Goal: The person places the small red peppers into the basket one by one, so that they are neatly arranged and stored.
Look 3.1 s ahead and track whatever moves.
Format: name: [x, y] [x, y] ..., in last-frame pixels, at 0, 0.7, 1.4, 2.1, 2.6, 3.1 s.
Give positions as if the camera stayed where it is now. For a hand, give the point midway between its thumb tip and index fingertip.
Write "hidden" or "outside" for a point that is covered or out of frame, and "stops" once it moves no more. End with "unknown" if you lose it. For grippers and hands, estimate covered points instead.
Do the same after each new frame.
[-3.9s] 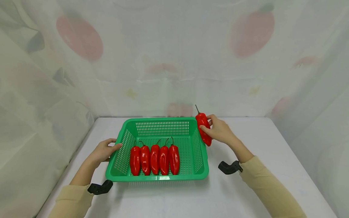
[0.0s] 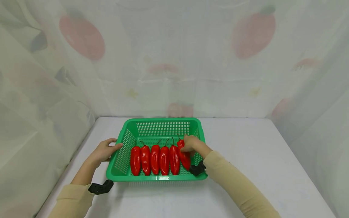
right hand: [179, 146] [180, 151] [179, 148] [180, 150] [179, 145] [176, 136]

